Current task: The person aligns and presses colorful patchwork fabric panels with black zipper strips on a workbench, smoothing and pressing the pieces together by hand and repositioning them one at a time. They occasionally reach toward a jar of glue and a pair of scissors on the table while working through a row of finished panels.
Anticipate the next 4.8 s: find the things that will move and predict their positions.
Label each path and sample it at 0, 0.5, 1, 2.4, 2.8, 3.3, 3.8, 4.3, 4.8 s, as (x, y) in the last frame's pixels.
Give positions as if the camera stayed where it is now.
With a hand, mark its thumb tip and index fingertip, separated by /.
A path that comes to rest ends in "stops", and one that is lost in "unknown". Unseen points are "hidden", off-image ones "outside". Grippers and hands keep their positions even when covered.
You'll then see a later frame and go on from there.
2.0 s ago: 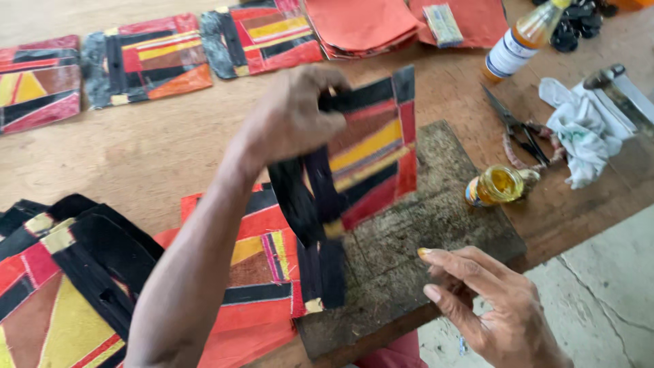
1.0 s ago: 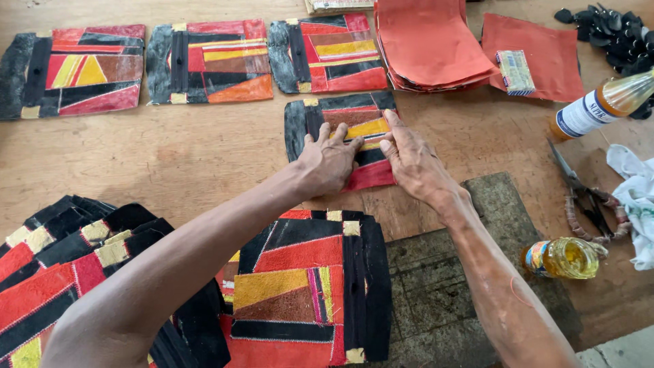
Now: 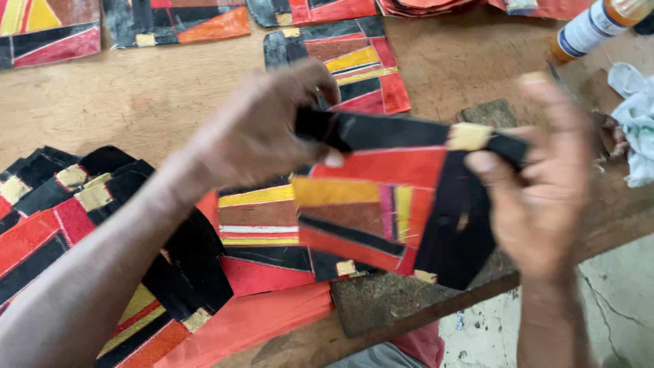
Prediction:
patchwork zipper panel with orange-red patches and short magenta stripe: (393, 201) (435, 230) (456, 232) (464, 225) stops
left hand: (339, 159)/(330, 106) (404, 190)/(414, 166) (430, 181)/(435, 183) (442, 208)/(430, 168) (443, 208)/(431, 169) (445, 208)/(445, 166) (449, 208)/(460, 166) stops
right hand: (470, 159)/(527, 99) (586, 271)/(639, 214) (534, 219)/(546, 190) (515, 330)/(518, 264) (469, 353)/(473, 288) (425, 363)/(424, 308) (481, 329)/(501, 270) (502, 326)/(497, 264) (457, 343)/(437, 288)

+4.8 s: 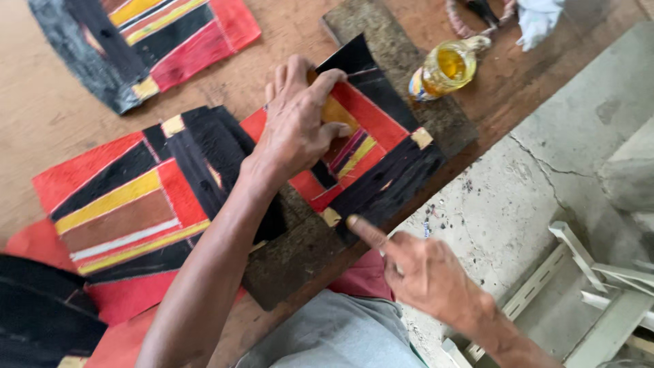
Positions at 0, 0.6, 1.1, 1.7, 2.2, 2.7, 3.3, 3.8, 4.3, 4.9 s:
patchwork zipper panel with orange-red patches and short magenta stripe: (345, 146) (345, 145) (343, 146) (343, 146) (345, 148) (345, 147) (345, 145) (343, 147) (342, 148) (292, 172)
left hand: (348, 133)/(344, 77) (346, 132)/(341, 77) (342, 133)/(338, 74) (341, 135)/(335, 76) (343, 136)/(337, 77) (343, 136)/(337, 77) (344, 134)/(337, 77) (340, 135)/(334, 78) (341, 133)/(333, 74) (249, 166)/(251, 150)
right hand: (393, 259)/(359, 217) (416, 235)/(401, 193) (455, 200)/(433, 148) (455, 156)/(471, 109) (436, 101)/(458, 83) (410, 276)/(391, 216) (372, 274)/(372, 198) (422, 215)/(436, 141) (453, 212)/(453, 171) (434, 127)/(427, 95)

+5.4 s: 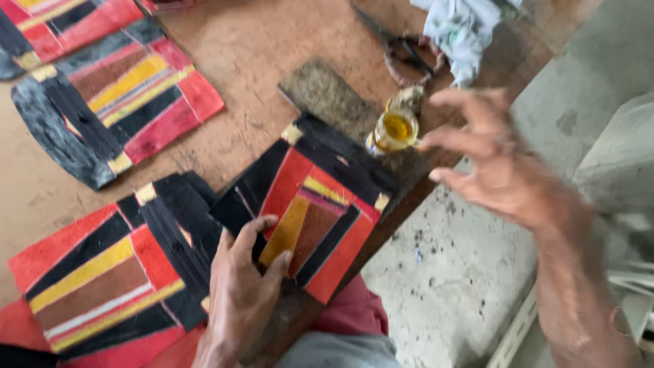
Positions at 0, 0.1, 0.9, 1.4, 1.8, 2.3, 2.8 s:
left hand: (289, 254)/(268, 218) (291, 254)/(272, 217) (282, 250)/(267, 213) (283, 247)/(269, 209) (280, 243)/(267, 207) (281, 249)/(268, 211) (283, 242)/(269, 203)
right hand: (426, 175)/(419, 144) (452, 179)/(459, 151) (400, 276)/(389, 211) (348, 340)/(322, 294) (392, 256)/(395, 191) (400, 244)/(394, 181) (361, 306)/(323, 258)

